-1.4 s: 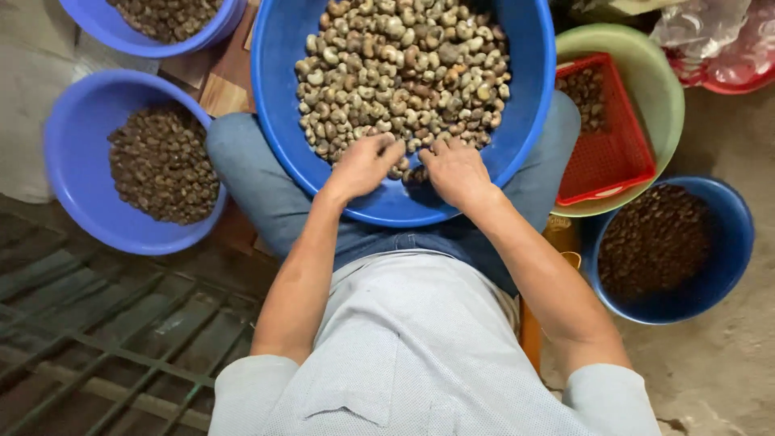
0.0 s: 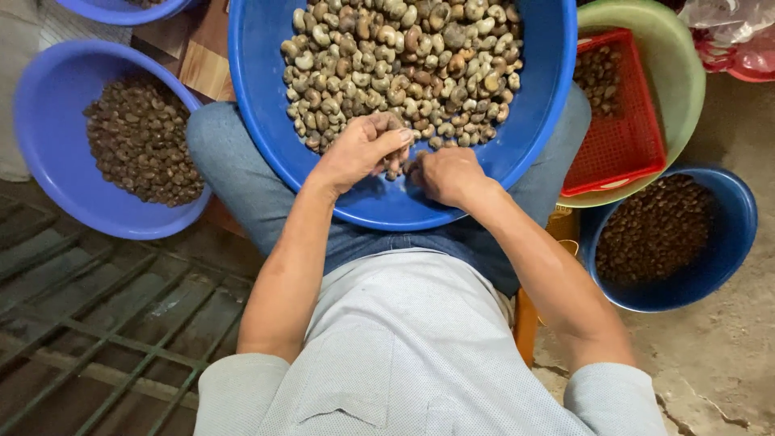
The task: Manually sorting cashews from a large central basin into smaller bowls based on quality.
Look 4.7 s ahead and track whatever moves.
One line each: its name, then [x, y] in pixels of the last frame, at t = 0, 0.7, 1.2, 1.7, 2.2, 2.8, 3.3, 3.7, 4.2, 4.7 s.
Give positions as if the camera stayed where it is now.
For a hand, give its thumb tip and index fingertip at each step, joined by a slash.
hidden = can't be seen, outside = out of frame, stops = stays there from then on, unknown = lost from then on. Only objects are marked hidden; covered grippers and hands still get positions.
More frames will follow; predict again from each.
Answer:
handful of cashews: hidden hidden hidden [441, 148] hidden hidden [495, 130] [462, 143] [430, 155] [477, 121]
handful of cashews: [395, 157] [395, 159] [395, 160] hidden hidden [395, 144] [386, 144] [379, 144] [370, 144] [476, 112]
left hand: [407, 135]/[405, 150] [416, 165]/[409, 149] [407, 134]/[407, 148] [397, 169]/[396, 175] [402, 164]/[394, 175] [399, 125]/[401, 138] [412, 153]/[409, 157] [425, 169]/[412, 167] [381, 109]/[393, 119] [486, 125]/[488, 109]
right hand: [423, 179]/[434, 172] [445, 154]/[447, 153] [437, 156]/[436, 152] [429, 115]/[434, 133] [424, 155]/[430, 148] [420, 172]/[422, 156] [487, 92]/[485, 97] [464, 134]/[475, 144] [425, 137]/[421, 145] [506, 75]/[473, 98]

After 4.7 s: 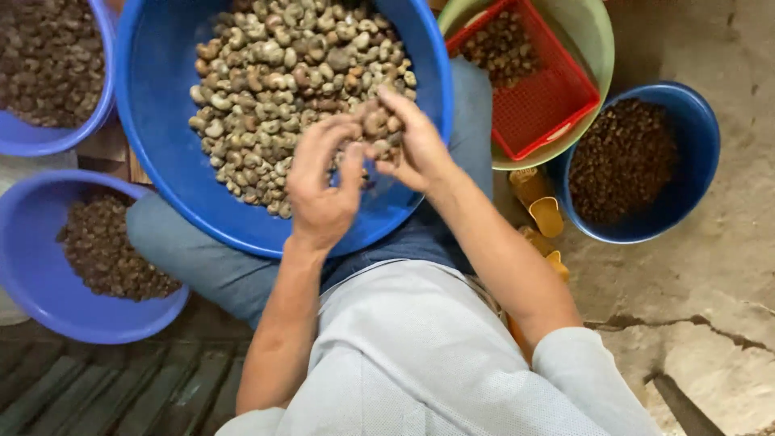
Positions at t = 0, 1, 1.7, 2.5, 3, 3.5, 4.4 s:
small bunch of cashews: hidden hidden hidden [359, 138] [361, 142] [363, 147] [348, 111]
left hand: [362, 144]/[359, 129] [361, 195]/[364, 188] [329, 167]/[336, 162] [348, 174]/[347, 159] [333, 156]/[324, 154] [347, 167]/[338, 172] [315, 138]/[309, 123]
right hand: [386, 83]/[369, 112] [504, 45]/[501, 27] [377, 158]/[370, 148] [346, 123]/[361, 133] [371, 154]/[357, 140] [355, 135]/[364, 132] [337, 112]/[345, 116]

